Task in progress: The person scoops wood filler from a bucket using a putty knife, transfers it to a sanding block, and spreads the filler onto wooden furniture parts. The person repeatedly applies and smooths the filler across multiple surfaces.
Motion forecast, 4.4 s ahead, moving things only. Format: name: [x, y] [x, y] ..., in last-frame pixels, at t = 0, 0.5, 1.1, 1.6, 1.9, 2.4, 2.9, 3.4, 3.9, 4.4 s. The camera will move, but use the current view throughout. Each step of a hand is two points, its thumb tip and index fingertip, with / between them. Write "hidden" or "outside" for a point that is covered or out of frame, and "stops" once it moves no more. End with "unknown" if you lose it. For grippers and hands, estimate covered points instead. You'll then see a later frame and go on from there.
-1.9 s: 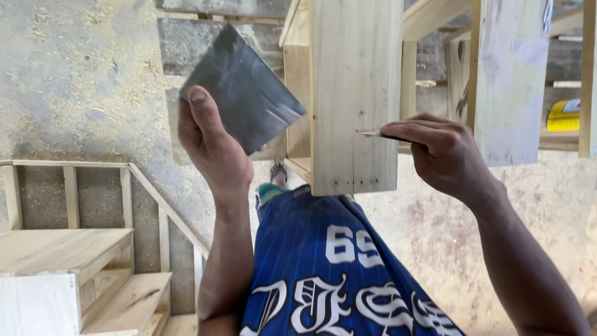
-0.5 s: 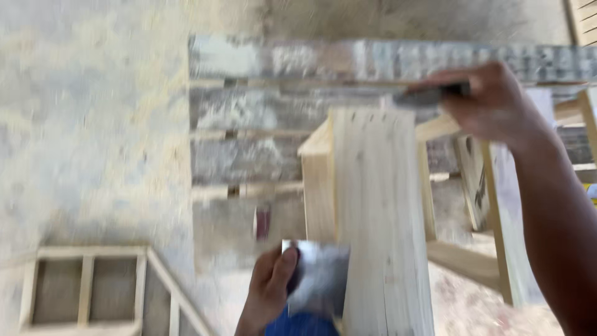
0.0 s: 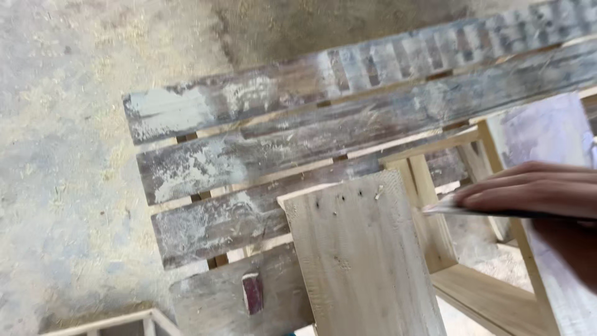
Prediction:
wide square metal scraper plate: [312, 266] [308, 99] outside outside outside outside outside outside outside outside
small metal putty knife blade: [485, 209] outside [329, 221] [341, 229] [361, 226] [336, 253] [338, 286] [355, 318] [367, 265] [337, 335]
left hand: [319, 266]/[327, 266] [280, 83]/[295, 87] [82, 335]/[117, 305] outside/[169, 319] outside/[162, 335] outside outside outside outside outside
right hand: [509, 201]/[474, 197] outside [358, 224]/[324, 217] [388, 231]/[344, 222] [408, 232]/[369, 222] [369, 259]/[326, 243] [360, 298]/[330, 284] [363, 318]/[334, 307] [396, 297]/[357, 267] [332, 328]/[308, 311]

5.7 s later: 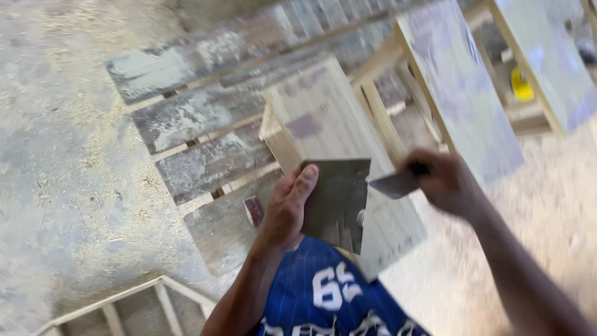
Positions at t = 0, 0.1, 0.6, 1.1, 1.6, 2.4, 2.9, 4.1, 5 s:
wide square metal scraper plate: [336, 203] [334, 199] [343, 191] [280, 177] [284, 206] [289, 230] [304, 242] [332, 187] [376, 173]
small metal putty knife blade: [398, 183] [416, 189] [369, 170] [339, 247] [355, 184] [337, 223] [372, 197] [364, 69] [356, 68]
left hand: [312, 165]/[331, 164] [313, 163]/[331, 160] [324, 166]/[335, 156] [241, 171]/[266, 183] [247, 180]/[274, 199] [245, 227]/[273, 217] [269, 207]/[293, 217] [304, 177]/[316, 186] [365, 170]/[365, 169]
right hand: [412, 170]/[403, 159] [419, 174]/[403, 163] [387, 186]/[358, 187] [368, 249]/[337, 253] [373, 216]/[381, 191] [358, 239]/[350, 244] [396, 182]/[376, 174] [384, 72]/[364, 67] [360, 87]/[347, 88]

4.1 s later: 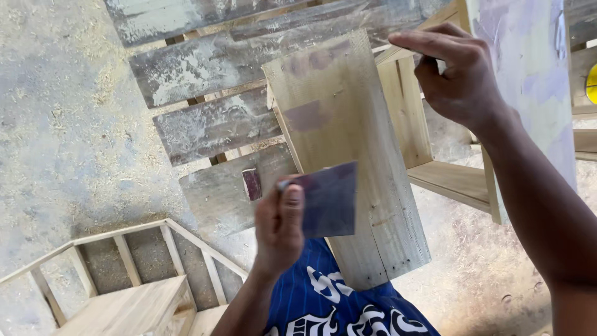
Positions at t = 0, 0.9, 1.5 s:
wide square metal scraper plate: [325, 201] [383, 187] [387, 191]
small metal putty knife blade: [396, 45] [386, 41] [375, 35]
left hand: [291, 185]/[307, 195] [370, 182]/[372, 178] [373, 186]/[375, 181]
right hand: [424, 53]/[396, 42] [387, 69]/[368, 68] [376, 54]/[361, 57]

